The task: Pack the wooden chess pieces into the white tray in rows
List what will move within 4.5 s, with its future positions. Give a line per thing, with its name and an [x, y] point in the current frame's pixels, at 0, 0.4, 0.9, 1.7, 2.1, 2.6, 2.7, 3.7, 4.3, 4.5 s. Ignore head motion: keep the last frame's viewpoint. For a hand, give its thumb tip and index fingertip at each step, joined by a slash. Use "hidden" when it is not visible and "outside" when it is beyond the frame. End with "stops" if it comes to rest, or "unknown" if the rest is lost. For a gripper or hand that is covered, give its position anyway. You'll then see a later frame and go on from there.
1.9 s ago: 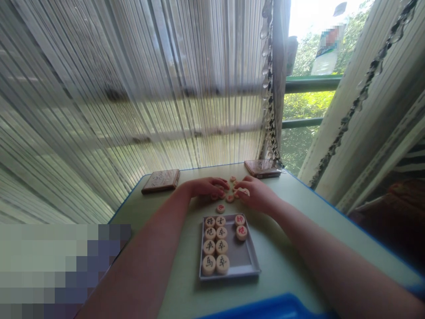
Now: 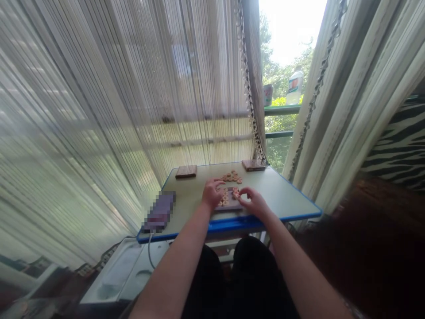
left hand: [222, 187]/[225, 184] [230, 199]/[234, 198] [235, 205]/[236, 203] [237, 202]/[236, 201] [236, 202]/[236, 201] [231, 200]/[236, 199] [232, 200]/[236, 200] [225, 191]/[226, 190] [220, 171]/[222, 170] [223, 172]/[225, 170]
right hand: [238, 198]/[239, 197] [237, 202]/[235, 203] [239, 200]/[236, 203] [239, 200]/[237, 201] [240, 200]/[238, 202] [239, 202]/[235, 202] [240, 202]/[235, 202] [240, 199]/[236, 199] [235, 173]/[232, 171] [233, 177]/[231, 176]

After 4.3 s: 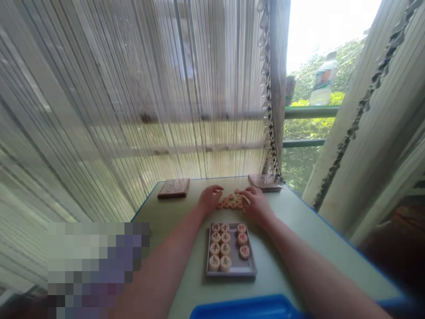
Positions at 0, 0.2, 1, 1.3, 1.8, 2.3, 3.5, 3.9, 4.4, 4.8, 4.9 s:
round wooden chess piece with red character: hidden hidden hidden hidden hidden hidden [235, 197] [236, 197] [252, 199] [256, 239] [253, 246]
left hand: [221, 193]/[223, 191] [226, 195]/[228, 191] [221, 195]/[227, 193] [222, 203]/[230, 197] [230, 207]/[232, 201] [231, 199]/[227, 197] [235, 197]/[232, 194] [239, 202]/[237, 200] [230, 190]/[229, 193] [251, 243]/[250, 224] [253, 257]/[253, 241]
right hand: [243, 199]/[239, 195] [240, 203]/[236, 201] [243, 200]/[239, 194] [245, 201]/[239, 196] [250, 202]/[242, 201] [247, 201]/[241, 197] [238, 200]/[236, 199] [237, 201]/[237, 200] [247, 199]/[251, 205] [259, 243]/[257, 248] [258, 253]/[257, 257]

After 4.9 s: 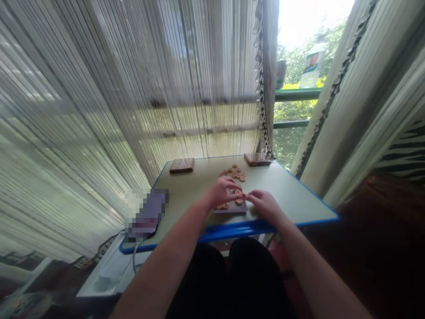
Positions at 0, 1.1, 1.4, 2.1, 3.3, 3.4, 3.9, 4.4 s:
left hand: [242, 197]/[243, 190] [240, 197]/[238, 194] [242, 200]/[238, 199] [238, 196]/[235, 195] [210, 175]/[210, 182] [213, 171]/[211, 179] [224, 164]/[225, 164] [224, 167]/[227, 167]
right hand: [246, 196]/[246, 201] [247, 190]/[244, 193] [246, 192]/[245, 194] [242, 197]/[241, 198] [244, 168]/[242, 167] [243, 166]/[241, 165] [242, 169]/[238, 168] [243, 171]/[242, 173]

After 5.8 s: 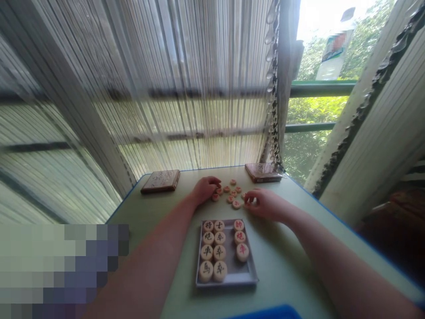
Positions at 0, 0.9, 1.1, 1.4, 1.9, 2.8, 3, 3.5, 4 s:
round wooden chess piece with red character: [247, 203] [250, 239] [255, 265] [252, 273] [252, 276] [254, 278] [253, 277] [247, 273] [247, 273]
left hand: [216, 188]/[222, 183] [217, 185]/[227, 182] [222, 239]/[231, 232] [240, 294]/[244, 281] [249, 305]/[257, 282] [256, 309]/[254, 283] [256, 308]/[253, 284] [233, 278]/[235, 265] [207, 198]/[212, 195]
right hand: [250, 208]/[245, 206] [253, 248]/[246, 232] [258, 284]/[254, 271] [257, 289]/[253, 279] [253, 291]/[248, 280] [264, 283]/[251, 283] [262, 286]/[250, 284] [263, 276]/[256, 247] [241, 195]/[236, 188]

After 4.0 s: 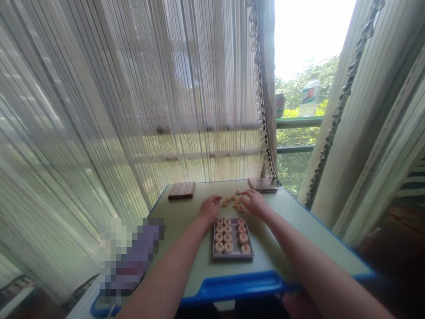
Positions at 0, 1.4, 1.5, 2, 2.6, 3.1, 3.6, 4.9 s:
round wooden chess piece with red character: hidden hidden hidden [228, 201] [232, 201] [237, 210] [244, 241] [247, 242]
left hand: [218, 201]/[222, 199] [216, 205]/[225, 201] [215, 205]/[224, 201] [229, 198]/[228, 197] [234, 200]/[234, 201] [224, 195]/[226, 197] [237, 219]/[241, 211] [247, 253]/[246, 244]
right hand: [244, 200]/[241, 195] [231, 207]/[229, 210] [231, 208]/[229, 211] [230, 208]/[226, 204] [232, 204]/[230, 199] [237, 212]/[237, 209] [247, 246]/[245, 241] [251, 244]/[244, 239]

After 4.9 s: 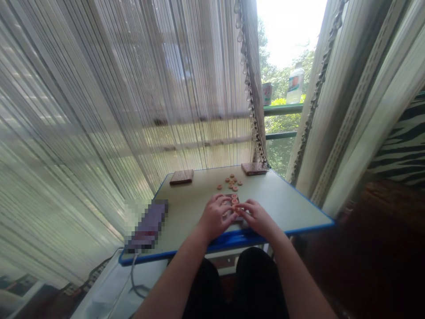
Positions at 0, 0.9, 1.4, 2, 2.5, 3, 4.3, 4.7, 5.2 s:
round wooden chess piece with red character: hidden hidden hidden [232, 185] [231, 183] [226, 178] [229, 184] [229, 194] [228, 198]
left hand: [236, 215]/[236, 210] [237, 212]/[238, 209] [222, 199]/[224, 200] [215, 178]/[216, 177] [218, 179]/[219, 178] [226, 179]/[227, 178] [223, 183]/[225, 182] [221, 187]/[225, 188] [220, 189]/[226, 191]
right hand: [240, 210]/[234, 208] [239, 210]/[236, 208] [242, 198]/[239, 195] [232, 185]/[230, 185] [231, 185]/[230, 182] [227, 182]/[225, 178] [229, 186]/[229, 184] [229, 195]/[231, 194] [229, 199]/[230, 198]

